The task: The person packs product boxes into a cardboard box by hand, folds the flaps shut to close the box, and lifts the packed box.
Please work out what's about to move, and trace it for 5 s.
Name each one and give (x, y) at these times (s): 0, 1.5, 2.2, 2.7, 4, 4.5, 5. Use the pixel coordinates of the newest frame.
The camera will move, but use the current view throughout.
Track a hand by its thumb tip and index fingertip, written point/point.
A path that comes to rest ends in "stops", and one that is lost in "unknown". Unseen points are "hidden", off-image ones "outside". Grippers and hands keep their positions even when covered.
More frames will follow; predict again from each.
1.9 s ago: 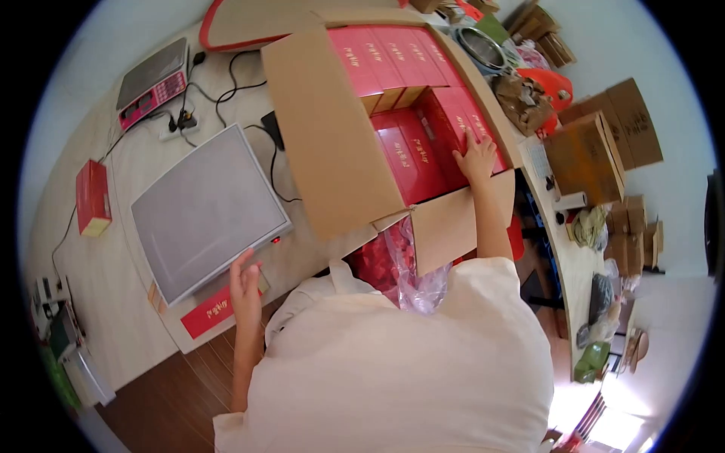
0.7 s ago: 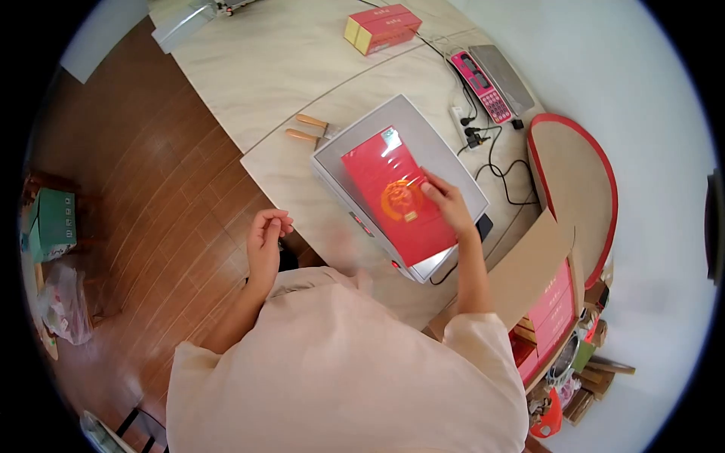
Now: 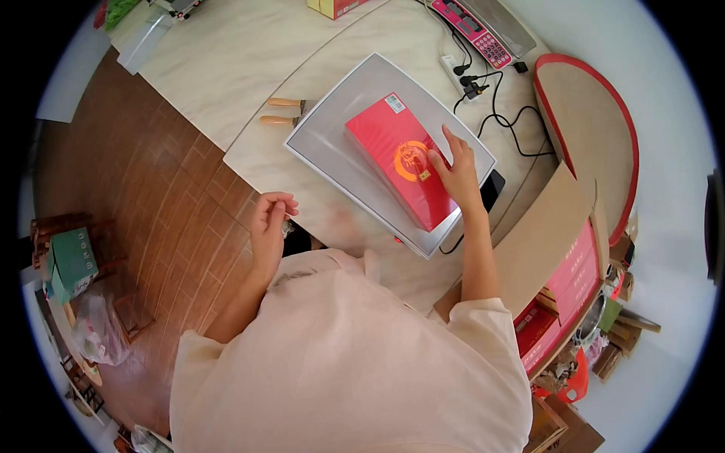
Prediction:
red shrink-wrapped tea box: (400, 162) (367, 207) (361, 271) (330, 242) (385, 168) (391, 162) (383, 126)
left hand: (280, 201)/(290, 198) (250, 219)/(258, 213) (307, 238)/(336, 210) (316, 230)/(322, 188) (309, 216)/(312, 198) (308, 194)/(313, 184) (292, 187)/(296, 179)
right hand: (431, 154)/(445, 126) (369, 226)/(378, 182) (396, 244)/(362, 210) (395, 238)/(382, 214) (375, 183)/(408, 135) (379, 195)/(403, 146) (386, 171)/(394, 123)

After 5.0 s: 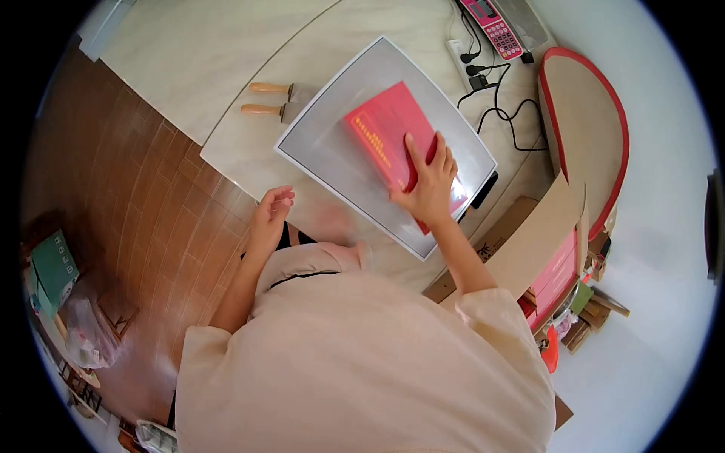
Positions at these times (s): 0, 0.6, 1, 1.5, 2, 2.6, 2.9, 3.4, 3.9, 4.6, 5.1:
red shrink-wrapped tea box: (404, 153) (415, 138) (384, 252) (395, 305) (440, 363) (520, 369) (515, 347) (511, 335) stops
left hand: (287, 199)/(290, 188) (283, 240)/(285, 226) (278, 232)/(284, 219) (366, 299)/(377, 255) (439, 352)/(446, 304) (463, 327)/(472, 313) (464, 302)/(469, 289) (456, 292)/(458, 286) (377, 137)/(386, 134) outside outside
right hand: (394, 187)/(408, 137) (397, 149)/(422, 105) (375, 265)/(398, 228) (419, 301)/(405, 273) (450, 377)/(455, 349) (520, 380)/(537, 372) (520, 345)/(537, 341) (497, 330)/(519, 332) (504, 257)/(526, 252) outside outside

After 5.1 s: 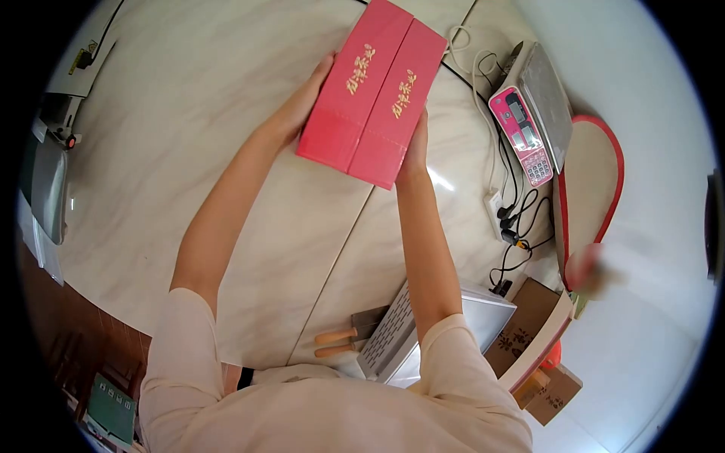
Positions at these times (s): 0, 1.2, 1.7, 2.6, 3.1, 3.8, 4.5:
red tea box with yellow ends: (355, 84) (444, 415) (458, 395) (462, 393) (485, 393) (429, 395) (477, 386)
red tea box with yellow ends: (399, 103) (476, 382) (474, 364) (475, 365) (498, 364) (437, 365) (491, 357)
left hand: (331, 54)/(338, 59) (451, 434)/(434, 403) (467, 400)/(446, 382) (464, 402)/(451, 380) (474, 386)/(470, 367) (400, 410)/(391, 382) (489, 391)/(482, 367)
right hand: (426, 97)/(394, 86) (497, 400)/(478, 371) (487, 388)/(473, 368) (507, 376)/(504, 356) (531, 383)/(528, 367) (497, 373)/(488, 351) (512, 370)/(506, 357)

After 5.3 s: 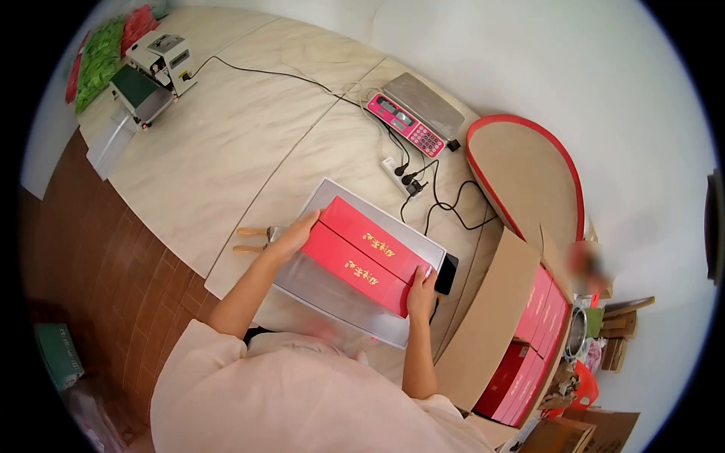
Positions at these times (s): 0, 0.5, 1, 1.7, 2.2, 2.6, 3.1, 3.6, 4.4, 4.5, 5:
red tea box with yellow ends: (357, 270) (358, 270) (353, 272) (361, 245) (356, 251) (356, 251) (356, 252) (355, 250) (348, 259) (355, 261) (354, 280)
red tea box with yellow ends: (375, 241) (372, 241) (376, 245) (405, 262) (401, 266) (398, 267) (398, 268) (397, 268) (393, 238) (387, 238) (374, 253)
left hand: (317, 210)/(327, 213) (309, 275)/(312, 266) (345, 262)/(321, 249) (327, 270)/(334, 237) (361, 207)/(366, 195) (371, 203)/(378, 207) (369, 201)/(373, 204) (361, 196)/(368, 203) (357, 299)/(320, 240) (363, 306)/(320, 253) (372, 313)/(326, 281)
right hand: (421, 266)/(430, 264) (359, 210)/(362, 206) (350, 228)/(351, 224) (371, 303)/(412, 273) (430, 247)/(434, 227) (426, 239)/(422, 229) (427, 238)/(421, 231) (428, 240)/(418, 229) (417, 249)/(400, 237) (411, 236)/(393, 230) (394, 244)/(379, 242)

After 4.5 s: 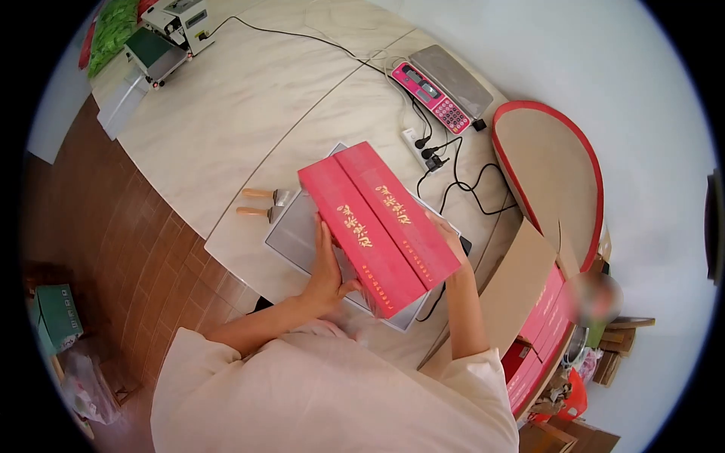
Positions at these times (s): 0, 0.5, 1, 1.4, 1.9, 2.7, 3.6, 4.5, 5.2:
red tea box with yellow ends: (360, 234) (356, 254) (356, 253) (353, 254) (396, 279) (325, 234) (362, 253) (349, 246) (389, 212)
red tea box with yellow ends: (399, 212) (382, 227) (383, 228) (384, 227) (421, 246) (345, 200) (393, 228) (381, 219) (431, 236)
left hand: (364, 286)/(322, 221) (374, 293)/(327, 253) (326, 177)/(317, 154) (337, 179)/(337, 187) (366, 205)/(370, 216) (286, 165)/(296, 176) (348, 179)/(353, 187) (341, 233)/(328, 208) unknown
right hand: (426, 213)/(406, 205) (406, 220)/(390, 216) (466, 248)/(452, 233) (433, 263)/(439, 251) (488, 274)/(485, 262) (404, 226)/(406, 217) (435, 269)/(439, 264) (355, 204)/(361, 195) (415, 281)/(444, 248)

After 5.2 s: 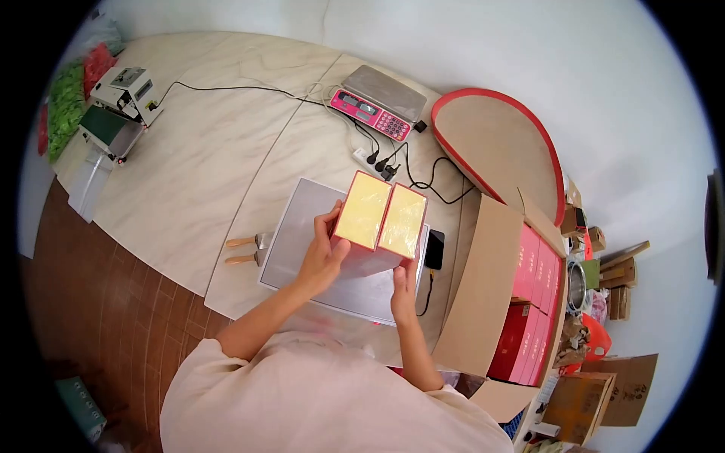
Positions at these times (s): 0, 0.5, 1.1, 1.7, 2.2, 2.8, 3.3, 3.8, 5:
red tea box with yellow ends: (359, 221) (357, 222) (357, 222) (357, 222) (357, 220) (348, 252) (326, 300) (311, 300) (221, 240)
red tea box with yellow ends: (400, 230) (399, 230) (399, 230) (399, 230) (401, 229) (392, 262) (372, 314) (391, 322) (378, 287)
right hand: (397, 267)/(414, 237) (437, 258)/(425, 236) (436, 259)/(420, 238) (433, 254)/(416, 237) (428, 243)/(411, 231) (397, 232)/(390, 227) (388, 290)/(372, 285) (427, 308)/(414, 298) (401, 265)/(401, 244)

